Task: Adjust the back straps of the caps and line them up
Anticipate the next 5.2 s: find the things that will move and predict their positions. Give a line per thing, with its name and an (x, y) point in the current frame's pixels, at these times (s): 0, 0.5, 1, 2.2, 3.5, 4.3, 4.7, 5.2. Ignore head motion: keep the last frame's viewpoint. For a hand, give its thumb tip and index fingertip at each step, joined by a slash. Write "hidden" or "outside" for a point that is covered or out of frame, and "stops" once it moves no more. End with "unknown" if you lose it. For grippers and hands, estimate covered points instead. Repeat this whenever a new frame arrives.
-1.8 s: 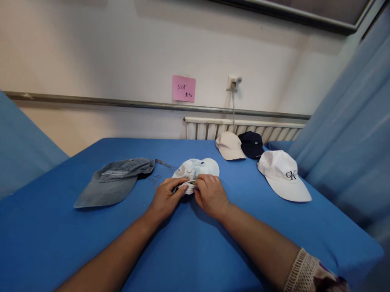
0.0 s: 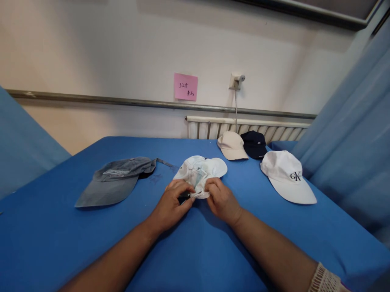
right hand: (211, 195)/(203, 193) (210, 196)/(202, 190) (209, 196)/(200, 191) (210, 195)/(201, 189) (205, 194)/(206, 199) (204, 203)/(205, 200) (210, 195)/(208, 195) (219, 190)/(214, 189)

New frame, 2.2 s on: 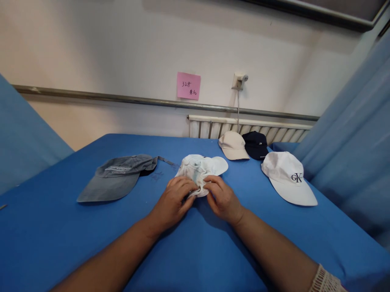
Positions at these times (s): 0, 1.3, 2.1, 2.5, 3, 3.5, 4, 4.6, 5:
pale blue cap with polo logo: (200, 172) (200, 179) (201, 178) (202, 176) (202, 176) (201, 191) (200, 190) (203, 201) (202, 204)
left hand: (195, 197)/(199, 191) (198, 198)/(201, 196) (194, 196)/(198, 194) (187, 198)/(192, 197) (195, 203)/(197, 200) (190, 190)/(190, 186) (187, 182)/(186, 183) (196, 192)/(199, 191) (200, 199)/(199, 194)
right hand: (210, 194)/(201, 187) (205, 192)/(206, 198) (204, 202)/(205, 199) (210, 194)/(208, 194) (220, 189)/(214, 188) (218, 192)/(213, 191) (209, 188)/(214, 194) (209, 189)/(213, 197) (205, 193)/(206, 200)

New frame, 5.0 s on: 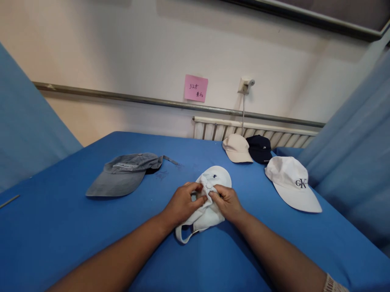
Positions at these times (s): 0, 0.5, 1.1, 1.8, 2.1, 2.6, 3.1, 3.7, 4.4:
pale blue cap with polo logo: (207, 203) (199, 201) (200, 202) (194, 201) (195, 201) (194, 203) (193, 204) (192, 224) (204, 227)
left hand: (205, 198)/(204, 194) (188, 178)/(187, 178) (191, 181)/(191, 183) (184, 173)/(183, 172) (186, 180)/(190, 172) (186, 179)/(189, 176) (185, 176)/(186, 172) (178, 172)/(177, 170) (198, 186)/(196, 185)
right hand: (210, 193)/(211, 200) (217, 188)/(216, 192) (218, 204)/(213, 199) (216, 198)/(217, 198) (216, 200)/(217, 199) (218, 183)/(215, 177) (214, 187)/(213, 185) (210, 196)/(211, 198) (208, 199)/(203, 191)

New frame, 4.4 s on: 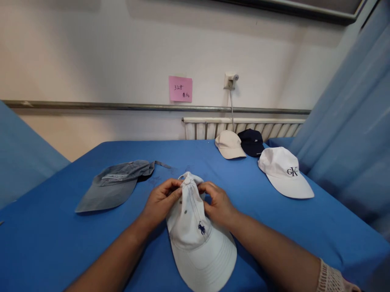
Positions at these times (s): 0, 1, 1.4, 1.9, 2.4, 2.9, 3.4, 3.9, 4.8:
left hand: (187, 190)/(185, 189) (175, 181)/(177, 182) (177, 190)/(176, 195) (177, 189)/(177, 195) (174, 185)/(170, 195) (182, 205)/(187, 195) (183, 208)/(185, 208) (173, 183)/(171, 187) (176, 196)/(167, 203)
right hand: (200, 201)/(194, 193) (215, 181)/(212, 181) (209, 187)/(209, 190) (206, 190)/(206, 187) (209, 187)/(215, 191) (208, 190)/(214, 194) (207, 194)/(213, 197) (209, 185)/(210, 189) (206, 195)/(208, 194)

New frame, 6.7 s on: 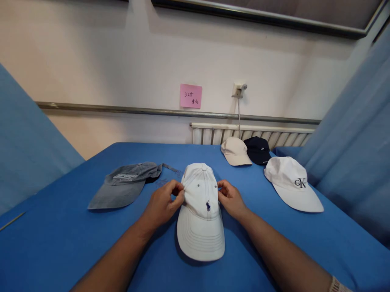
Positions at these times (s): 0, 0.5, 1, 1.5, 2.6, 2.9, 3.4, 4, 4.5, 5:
pale blue cap with polo logo: (200, 209) (200, 215) (200, 215) (201, 213) (198, 221) (199, 222) (200, 223) (201, 222) (201, 222) (210, 194)
left hand: (184, 193)/(183, 194) (187, 193)/(184, 191) (188, 193)/(186, 193) (187, 192)/(183, 191) (187, 192)/(186, 193) (190, 194)/(191, 194) (190, 187)/(188, 188) (187, 188)/(184, 192) (186, 189)/(183, 193) (183, 185)/(182, 187)
right hand: (215, 193)/(214, 189) (210, 196)/(210, 195) (212, 194)/(211, 192) (213, 185)/(212, 180) (212, 194)/(215, 193) (213, 189)/(220, 192) (211, 191)/(221, 191) (225, 182)/(229, 189) (219, 286)/outside (239, 218)/(237, 216)

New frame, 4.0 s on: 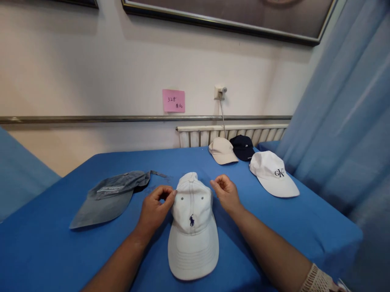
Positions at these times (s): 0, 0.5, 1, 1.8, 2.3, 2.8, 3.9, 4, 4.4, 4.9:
pale blue cap with polo logo: (193, 223) (193, 223) (200, 195) (246, 177) (245, 178) (247, 182) stops
gray denim cap with white lettering: (110, 197) (110, 197) (110, 197) (110, 197) (110, 197) (110, 197) (182, 183) (180, 182) (178, 178) (182, 182)
left hand: (176, 192)/(174, 196) (176, 193)/(173, 197) (172, 190)/(172, 192) (182, 197)/(178, 203) (184, 201)/(181, 206) (163, 191)/(164, 188) (168, 188)/(177, 186) (162, 185)/(170, 184) (178, 194)/(184, 188) (176, 181)/(179, 186)
right hand: (212, 182)/(216, 188) (211, 277)/(203, 289) (226, 213)/(226, 212) (269, 194)/(269, 192) (265, 196)/(265, 195) (257, 215)/(263, 204) unknown

